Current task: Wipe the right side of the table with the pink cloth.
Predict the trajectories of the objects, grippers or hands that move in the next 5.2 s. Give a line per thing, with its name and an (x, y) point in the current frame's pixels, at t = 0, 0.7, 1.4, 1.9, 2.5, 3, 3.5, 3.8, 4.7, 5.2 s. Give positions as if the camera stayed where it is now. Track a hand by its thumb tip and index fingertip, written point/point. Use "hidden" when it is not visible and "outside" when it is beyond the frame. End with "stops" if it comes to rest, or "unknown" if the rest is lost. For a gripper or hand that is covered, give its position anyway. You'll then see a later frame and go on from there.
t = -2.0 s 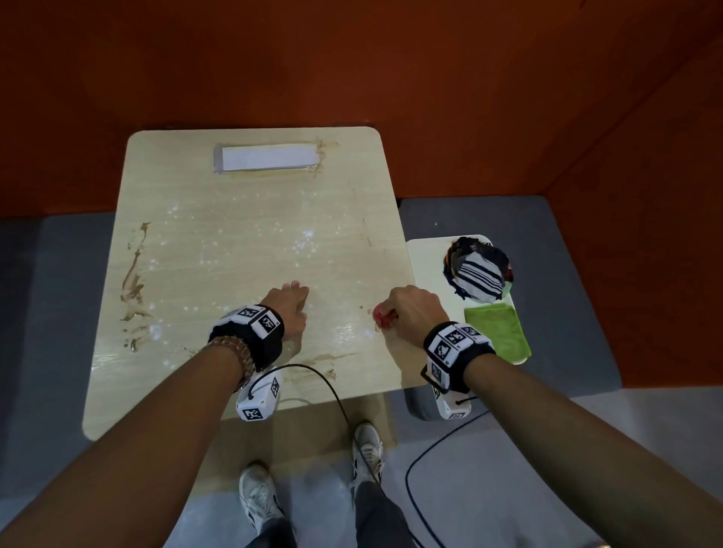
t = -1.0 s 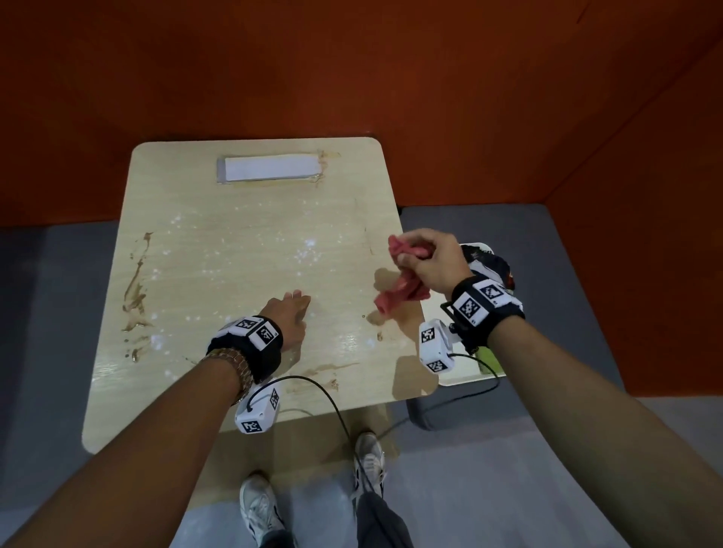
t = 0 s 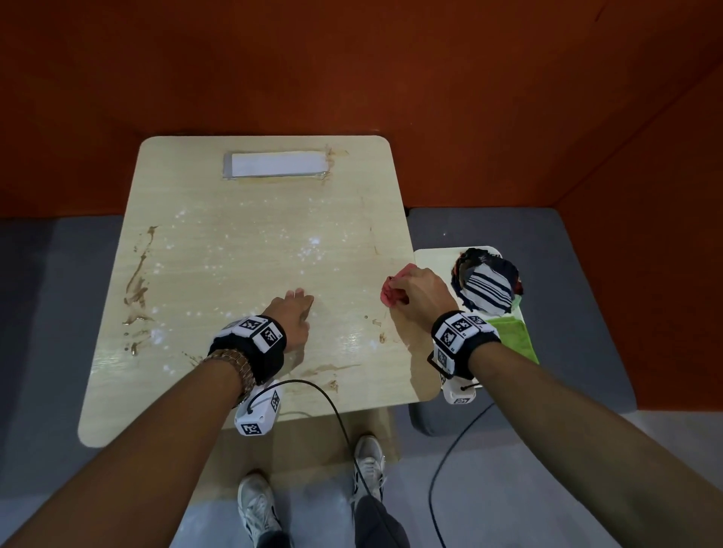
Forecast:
pink cloth: (393, 288) (390, 311) (394, 322) (393, 295) (397, 306) (404, 327) (360, 345) (403, 305) (380, 326) (379, 290)
right hand: (398, 303)/(394, 303) (404, 316)/(392, 315) (406, 338)/(392, 340) (399, 309)/(387, 315) (404, 322)/(396, 324) (407, 330)/(403, 335) (360, 340)/(366, 352) (399, 297)/(401, 302) (394, 342)/(383, 351) (390, 299)/(380, 304)

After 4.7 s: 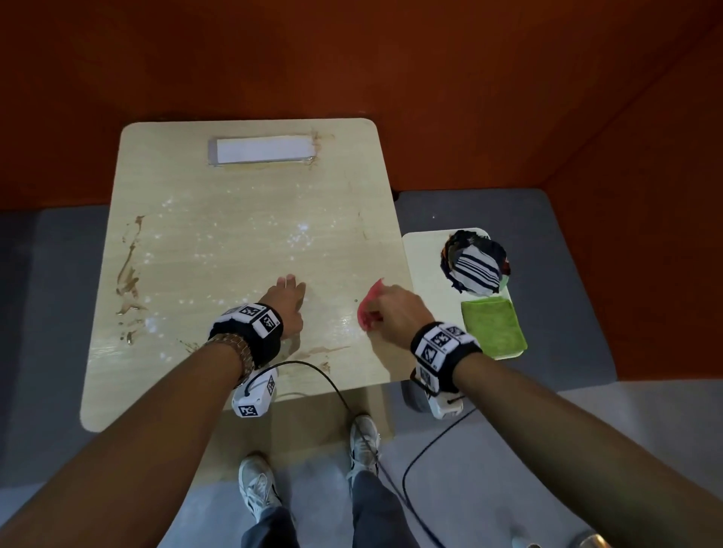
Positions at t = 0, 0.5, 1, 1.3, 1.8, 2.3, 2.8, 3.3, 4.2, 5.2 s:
pink cloth: (369, 307) (368, 273) (366, 266) (363, 294) (364, 290) (368, 278) (370, 277) (372, 272) (378, 265) (357, 221)
right hand: (383, 322)/(372, 331) (379, 281)/(369, 287) (379, 277)/(370, 280) (374, 305)/(362, 312) (375, 300)/(365, 306) (376, 289)/(367, 292) (377, 282)/(374, 270) (382, 280)/(378, 279) (389, 281)/(377, 284) (365, 237)/(359, 245)

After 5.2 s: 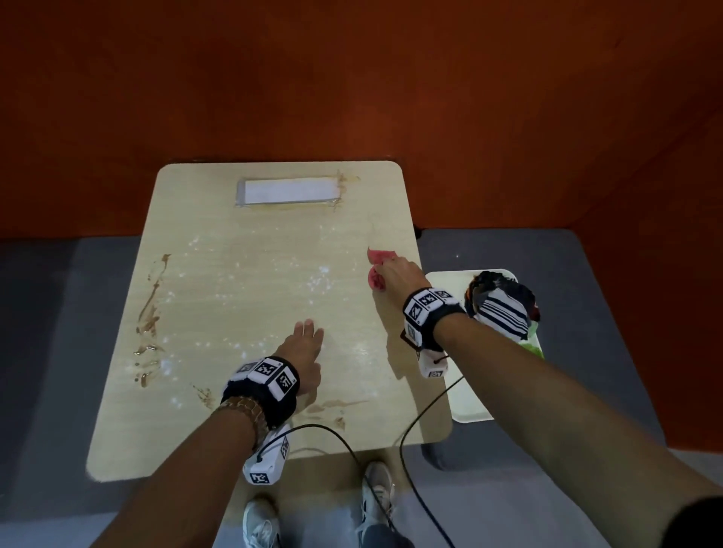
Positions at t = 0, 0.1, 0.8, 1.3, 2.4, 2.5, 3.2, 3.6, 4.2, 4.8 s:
pink cloth: (380, 268) (377, 256) (369, 249) (369, 268) (370, 268) (369, 261) (367, 261) (369, 226) (396, 284) (399, 299)
left hand: (315, 363)/(319, 325) (315, 360)/(320, 323) (313, 363)/(319, 326) (292, 324)/(283, 314) (288, 339)/(288, 297) (287, 339)/(288, 297) (286, 339)/(288, 297) (287, 340)/(288, 298) stops
right hand: (388, 284)/(381, 293) (389, 271)/(378, 272) (377, 263)/(364, 257) (377, 280)/(363, 279) (374, 284)/(369, 287) (376, 275)/(370, 281) (370, 272)/(365, 267) (373, 233)/(361, 237) (401, 300)/(395, 283) (406, 309)/(398, 293)

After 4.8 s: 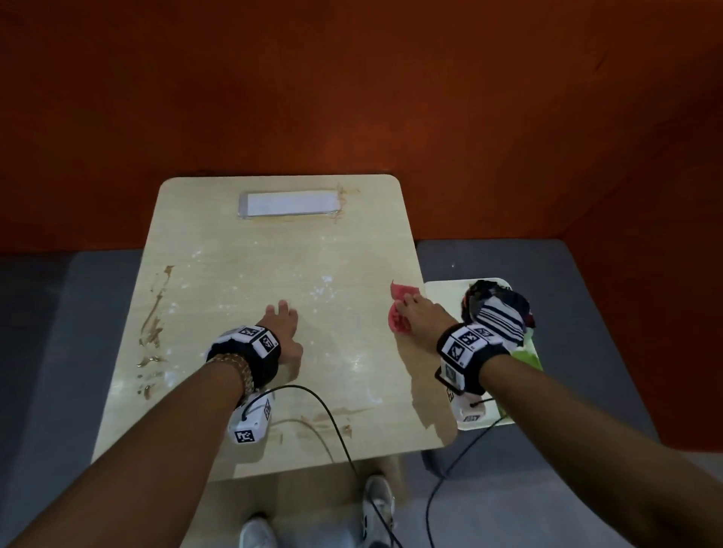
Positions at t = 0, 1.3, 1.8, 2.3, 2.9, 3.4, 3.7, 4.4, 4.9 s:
pink cloth: (401, 305) (393, 350) (396, 380) (390, 375) (379, 393) (367, 406) (382, 398) (355, 405) (341, 408)
left hand: (297, 349)/(292, 307) (291, 354)/(291, 309) (294, 354)/(291, 308) (299, 389)/(300, 340) (287, 418)/(295, 356) (278, 414)/(295, 357) stops
right hand: (408, 315)/(400, 299) (405, 368)/(389, 339) (417, 403)/(391, 367) (407, 404)/(389, 370) (390, 426)/(376, 385) (380, 442)/(366, 400) (407, 430)/(375, 390) (356, 445)/(353, 407) (347, 441)/(340, 403)

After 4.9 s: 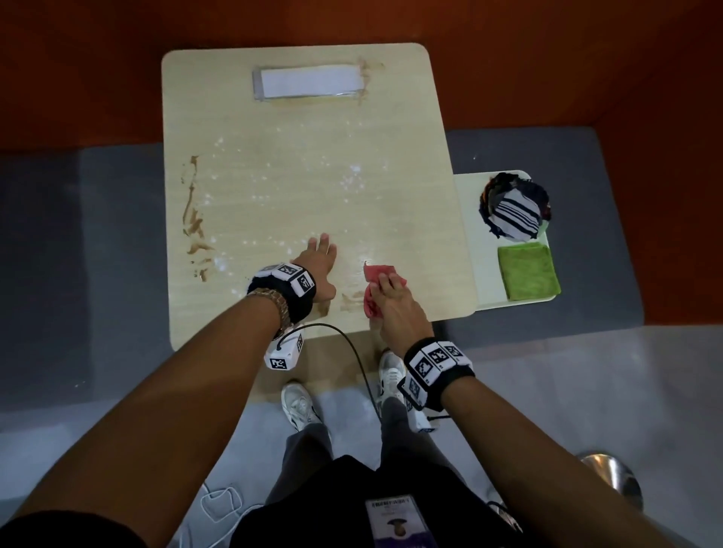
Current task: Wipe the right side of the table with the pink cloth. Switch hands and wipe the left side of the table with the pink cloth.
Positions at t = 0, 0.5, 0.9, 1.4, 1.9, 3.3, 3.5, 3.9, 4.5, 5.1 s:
pink cloth: (378, 287) (379, 285) (383, 283) (384, 285) (379, 288) (381, 261) (350, 289) (364, 278) (371, 280) (350, 281)
left hand: (323, 291)/(333, 245) (319, 288)/(332, 243) (319, 287)/(332, 243) (315, 284)/(333, 243) (314, 280)/(332, 242) (313, 282)/(332, 242) (316, 283)/(333, 242) (325, 265)/(331, 222) (369, 295)/(370, 254) (327, 277)/(323, 253)
right hand: (385, 312)/(377, 283) (389, 308)/(374, 279) (399, 305)/(379, 274) (405, 303)/(376, 281) (399, 306)/(375, 287) (384, 288)/(377, 280) (356, 307)/(352, 304) (360, 263)/(358, 258) (371, 303)/(372, 265) (379, 268)/(385, 259)

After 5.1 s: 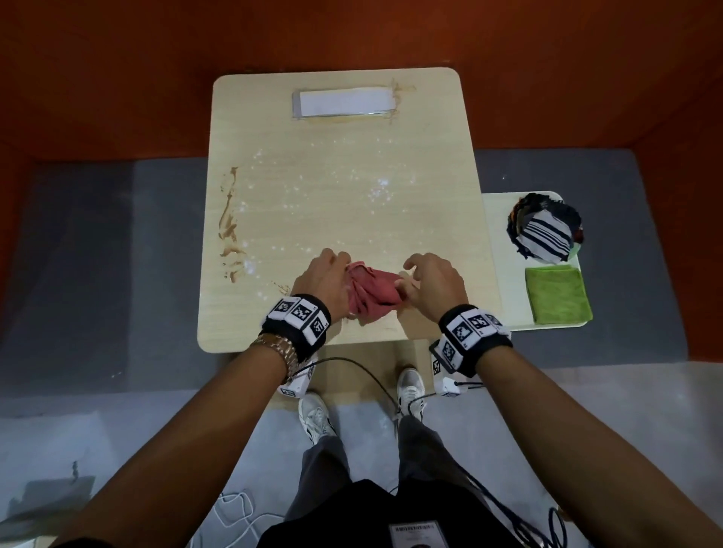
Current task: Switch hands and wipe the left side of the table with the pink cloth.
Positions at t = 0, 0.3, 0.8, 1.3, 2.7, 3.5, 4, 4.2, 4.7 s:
pink cloth: (372, 292) (368, 289) (351, 303) (357, 308) (364, 309) (353, 315) (383, 307) (353, 327) (280, 312)
left hand: (349, 286)/(347, 263) (387, 329)/(394, 284) (360, 324)/(379, 305) (364, 336)/(385, 314) (362, 341)/(384, 325) (355, 344)/(379, 322) (394, 330)/(417, 299) (363, 352)/(387, 322) (290, 339)/(309, 301)
right hand: (401, 281)/(407, 272) (415, 286)/(411, 280) (424, 293)/(428, 266) (425, 291)/(429, 262) (444, 291)/(431, 266) (455, 296)/(428, 266) (443, 297)/(428, 267) (455, 297)/(427, 267) (451, 301)/(427, 268)

